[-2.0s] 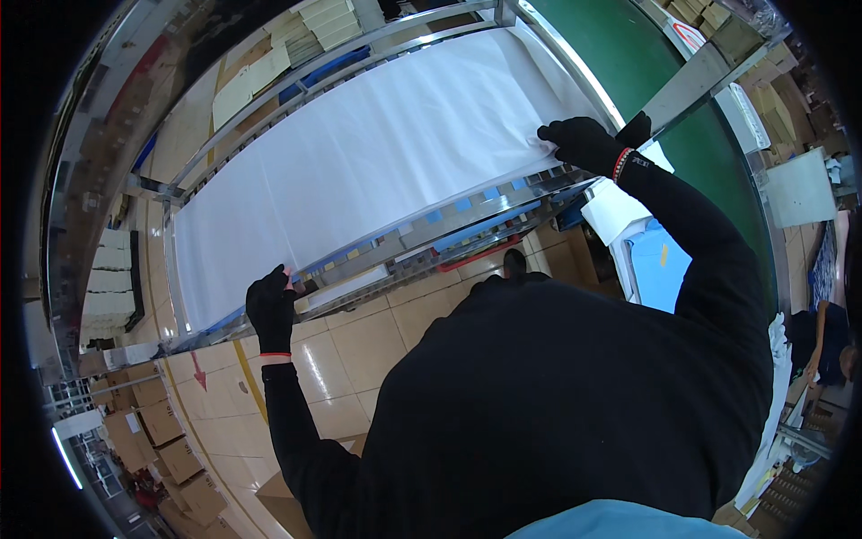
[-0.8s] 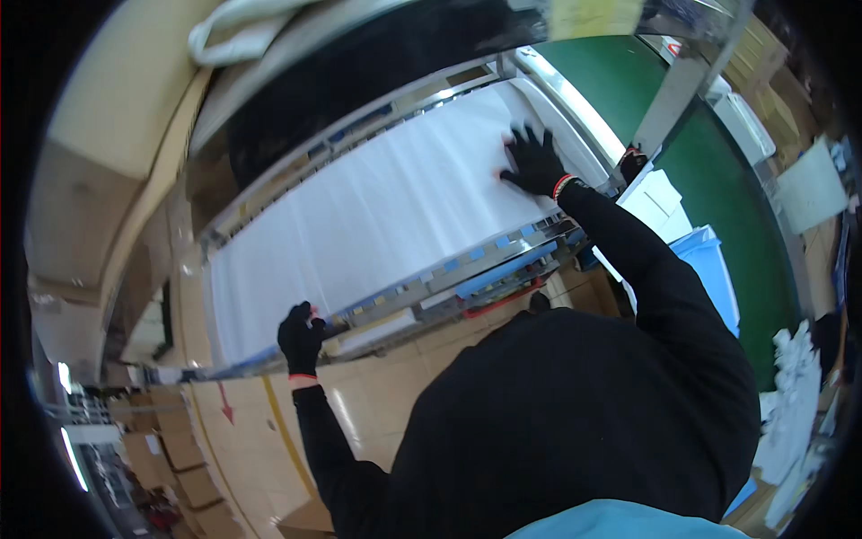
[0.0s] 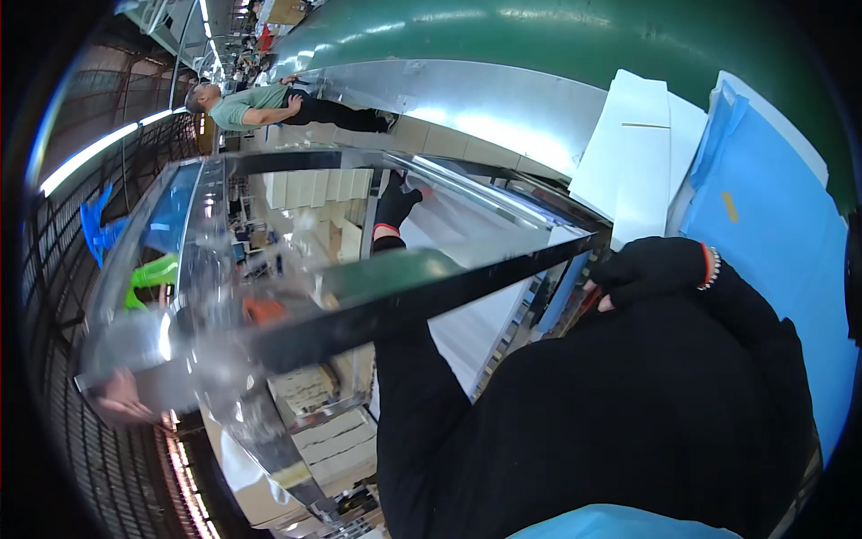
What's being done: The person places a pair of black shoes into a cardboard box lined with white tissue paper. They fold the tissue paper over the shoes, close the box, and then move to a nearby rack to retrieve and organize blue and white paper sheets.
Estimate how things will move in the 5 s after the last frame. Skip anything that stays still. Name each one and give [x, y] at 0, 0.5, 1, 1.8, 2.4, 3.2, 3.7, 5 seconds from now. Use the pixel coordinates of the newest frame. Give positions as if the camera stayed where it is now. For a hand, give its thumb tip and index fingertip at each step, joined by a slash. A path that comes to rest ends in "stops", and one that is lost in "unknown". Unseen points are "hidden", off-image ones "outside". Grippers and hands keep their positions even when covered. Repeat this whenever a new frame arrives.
large white tissue paper sheets: [458, 323] [446, 289] [450, 298] [446, 278] stops
left hand: [423, 193]/[401, 174] [422, 202]/[409, 181] [423, 207]/[410, 186] [410, 217]/[411, 207] [419, 204]/[421, 199] [431, 212]/[429, 206] [425, 226]/[428, 209] [427, 214]/[429, 207]
right hand: [608, 309]/[598, 292] [613, 227]/[598, 215] [545, 186]/[537, 186] [481, 199]/[470, 184] stops

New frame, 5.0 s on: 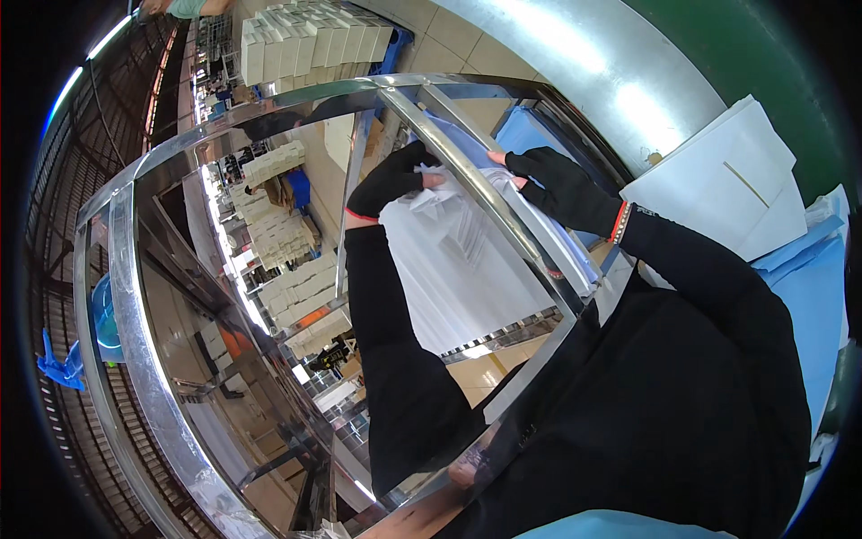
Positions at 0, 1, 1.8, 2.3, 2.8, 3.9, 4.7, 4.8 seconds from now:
left hand: [434, 177]/[437, 157] [424, 184]/[421, 143] [428, 179]/[410, 150] [436, 191]/[425, 147] [427, 184]/[418, 142] [439, 168]/[418, 141] [440, 172]/[419, 146] [442, 173]/[422, 148]
right hand: [518, 184]/[497, 157] [463, 167]/[443, 140] [458, 135]/[448, 117] [470, 153]/[449, 120] [451, 148]/[447, 119] [454, 132]/[441, 120] [454, 145]/[444, 121] [452, 145]/[444, 122]

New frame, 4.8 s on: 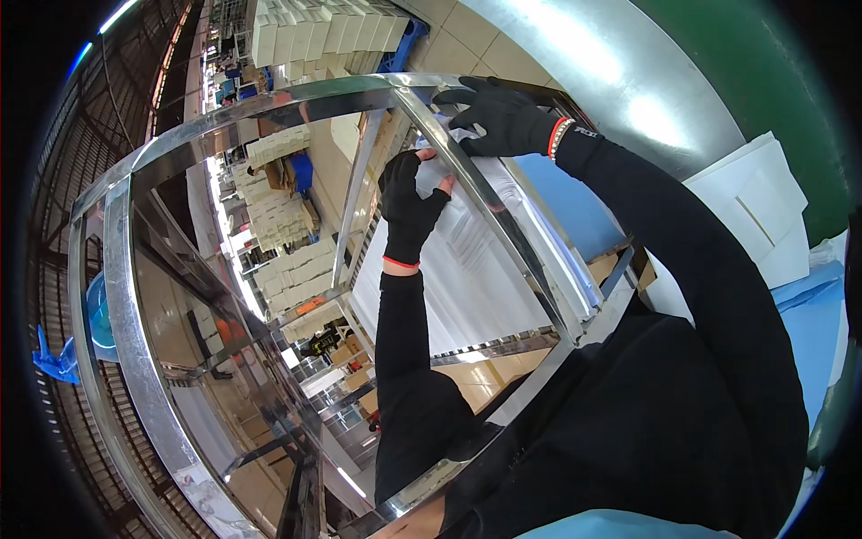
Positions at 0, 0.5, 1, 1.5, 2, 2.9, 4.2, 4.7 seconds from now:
left hand: [450, 180]/[432, 153] [450, 178]/[432, 148] [450, 179]/[430, 148] [449, 176]/[440, 140] [429, 172]/[428, 140] [432, 129]/[422, 118] [434, 129]/[425, 106] [399, 141]/[389, 137]
right hand: [463, 151]/[456, 126] [454, 130]/[454, 111] [458, 115]/[453, 114] [464, 127]/[454, 122] [461, 133]/[453, 125] [470, 148]/[456, 121] [471, 156]/[456, 112] [475, 148]/[458, 126]

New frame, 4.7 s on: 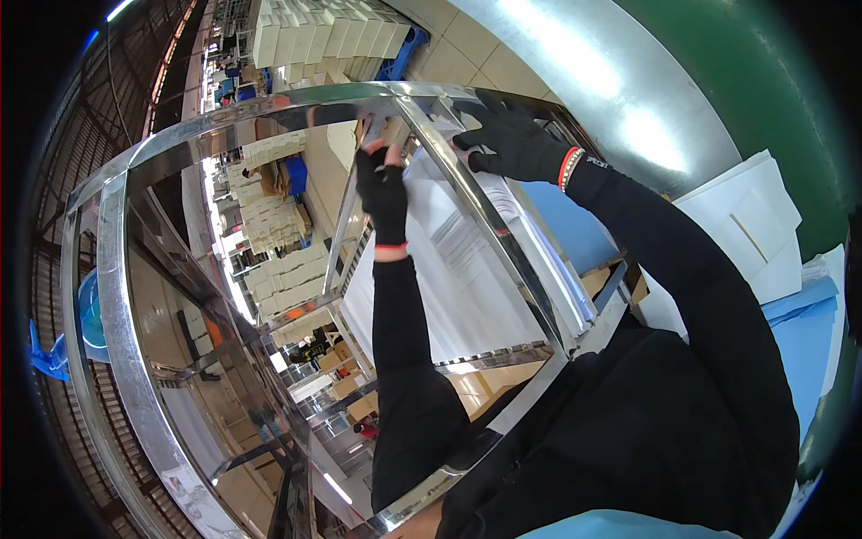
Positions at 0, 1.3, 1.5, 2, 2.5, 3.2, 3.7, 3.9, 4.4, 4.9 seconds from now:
large white tissue paper sheets: [451, 290] [458, 295] [459, 295] [464, 291] [406, 301] [402, 304] [395, 306] [392, 307] [383, 315] [398, 334]
left hand: [397, 150]/[387, 147] [463, 176]/[443, 144] [465, 158]/[445, 127] [440, 217]/[401, 192] [457, 235]/[454, 249] [477, 222]/[454, 192] [483, 269]/[474, 261] [486, 240]/[474, 218] [455, 234]/[443, 231] [501, 133]/[444, 94]
right hand: [473, 160]/[457, 137] [477, 133]/[460, 107] [473, 141]/[464, 105] [469, 160]/[447, 119] [489, 162]/[482, 117] outside [503, 304]/[496, 277] [501, 307]/[490, 278] [498, 311]/[490, 281] [497, 313]/[490, 285]

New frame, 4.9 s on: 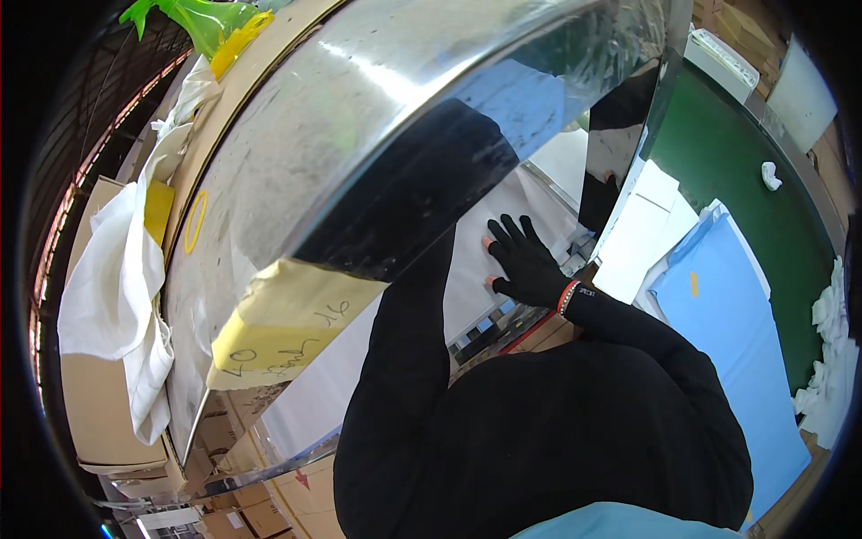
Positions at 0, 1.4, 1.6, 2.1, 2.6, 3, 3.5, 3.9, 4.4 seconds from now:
large white tissue paper sheets: [353, 348] [354, 331] [362, 328] [383, 320] [377, 313] [378, 326] [386, 339] [400, 368] [401, 371]
left hand: [492, 154]/[459, 126] [298, 400]/[281, 410] [298, 401]/[282, 411] [285, 414]/[276, 422] stops
right hand: [491, 279]/[491, 239] [505, 177]/[532, 139] [513, 182]/[535, 149] [499, 210]/[519, 170] [451, 206]/[458, 170] [459, 257]/[458, 217] [486, 191]/[500, 154] [449, 161]/[460, 132] [457, 147]/[465, 124]

